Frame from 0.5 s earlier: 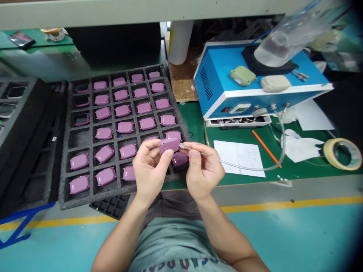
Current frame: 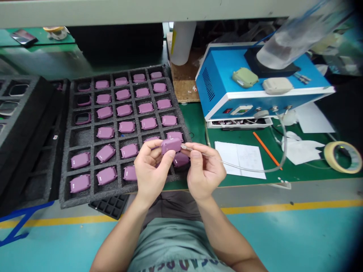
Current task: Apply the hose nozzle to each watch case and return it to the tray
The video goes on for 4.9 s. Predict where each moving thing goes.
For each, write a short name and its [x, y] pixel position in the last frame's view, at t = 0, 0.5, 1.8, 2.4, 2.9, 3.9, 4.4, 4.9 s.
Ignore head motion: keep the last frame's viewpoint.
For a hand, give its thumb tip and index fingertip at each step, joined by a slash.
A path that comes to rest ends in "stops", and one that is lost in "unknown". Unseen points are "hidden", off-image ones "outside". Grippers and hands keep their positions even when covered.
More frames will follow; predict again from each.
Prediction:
purple watch case: [171, 146] [172, 146] [170, 144] [170, 144] [170, 144] [170, 145] [170, 149] [77, 143]
clear hose with metal nozzle: [187, 148] [188, 148] [189, 145] [190, 143] [190, 143] [190, 144] [188, 150] [187, 161]
left hand: [175, 151]/[164, 144] [177, 152]/[165, 145] [177, 150]/[163, 144] [177, 149]/[164, 144] [177, 150]/[164, 144] [178, 151]/[164, 143] [169, 158]/[158, 151] [70, 146]/[73, 137]
right hand: [194, 152]/[192, 148] [194, 152]/[192, 149] [195, 147]/[189, 145] [195, 146]/[190, 144] [195, 147]/[191, 144] [194, 148]/[191, 144] [196, 153]/[192, 152] [192, 160]/[192, 156]

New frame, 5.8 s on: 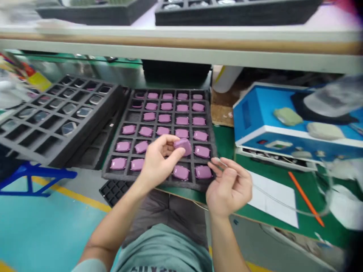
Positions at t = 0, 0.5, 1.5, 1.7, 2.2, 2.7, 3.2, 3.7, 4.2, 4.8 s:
purple watch case: [182, 147] [203, 151] stops
clear hose with metal nozzle: [222, 165] [219, 160] [219, 158] [219, 158] [219, 158] [219, 155] stops
left hand: [181, 146]/[180, 140] [205, 157]/[194, 150] [206, 159]/[197, 152] [206, 159]/[197, 153] [206, 160]/[200, 152] [204, 158]/[197, 151] stops
right hand: [231, 167]/[228, 165] [229, 165]/[227, 161] [229, 164]/[229, 160] [229, 164]/[228, 159] [228, 164]/[228, 159] [227, 162]/[225, 157] stops

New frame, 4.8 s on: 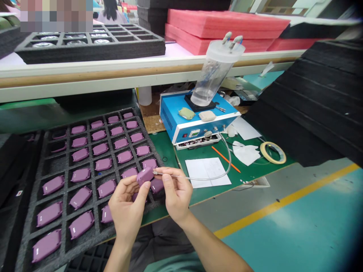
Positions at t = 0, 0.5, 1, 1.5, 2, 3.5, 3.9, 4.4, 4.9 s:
purple watch case: [145, 175] [145, 175] [146, 176] [146, 177] [146, 177] [149, 175] [45, 167] [59, 169] [59, 169]
clear hose with metal nozzle: [159, 173] [159, 173] [159, 174] [158, 174] [159, 173] [161, 176] [158, 188] [154, 194] [150, 191]
left hand: [149, 180]/[140, 178] [149, 182]/[139, 179] [149, 182]/[140, 178] [149, 183]/[141, 179] [150, 182]/[141, 179] [144, 187]/[137, 181] [34, 177]/[39, 171] [55, 167]/[48, 164] [57, 166]/[53, 159]
right hand: [165, 176]/[161, 173] [165, 176]/[161, 173] [165, 176]/[161, 173] [165, 176]/[161, 174] [165, 176]/[161, 174] [167, 180]/[164, 178] [163, 188]/[164, 184] [158, 191]/[158, 187] [154, 194]/[153, 186]

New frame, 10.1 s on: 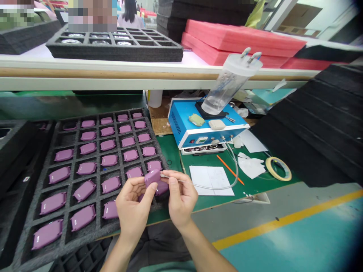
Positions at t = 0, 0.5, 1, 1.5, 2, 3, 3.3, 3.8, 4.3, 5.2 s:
purple watch case: [153, 178] [153, 177] [153, 178] [154, 177] [81, 145] [69, 140] stops
purple watch case: [70, 126] [70, 126] [70, 126] [70, 126] hidden hidden [113, 160] [151, 175] stops
clear hose with metal nozzle: [166, 176] [166, 176] [166, 176] [167, 176] [166, 188] [164, 188] [166, 185] [166, 178] stops
left hand: [157, 183]/[147, 182] [157, 182]/[148, 181] [156, 183]/[147, 182] [157, 181]/[148, 180] [80, 153]/[78, 142] [82, 125]/[75, 122] [107, 157]/[109, 148] [150, 181]/[143, 174] stops
right hand: [172, 178]/[168, 176] [172, 179]/[167, 177] [172, 179]/[168, 177] [172, 179]/[168, 177] [172, 186]/[172, 184] [169, 188]/[166, 185] [172, 185]/[169, 182] [170, 182]/[168, 178] stops

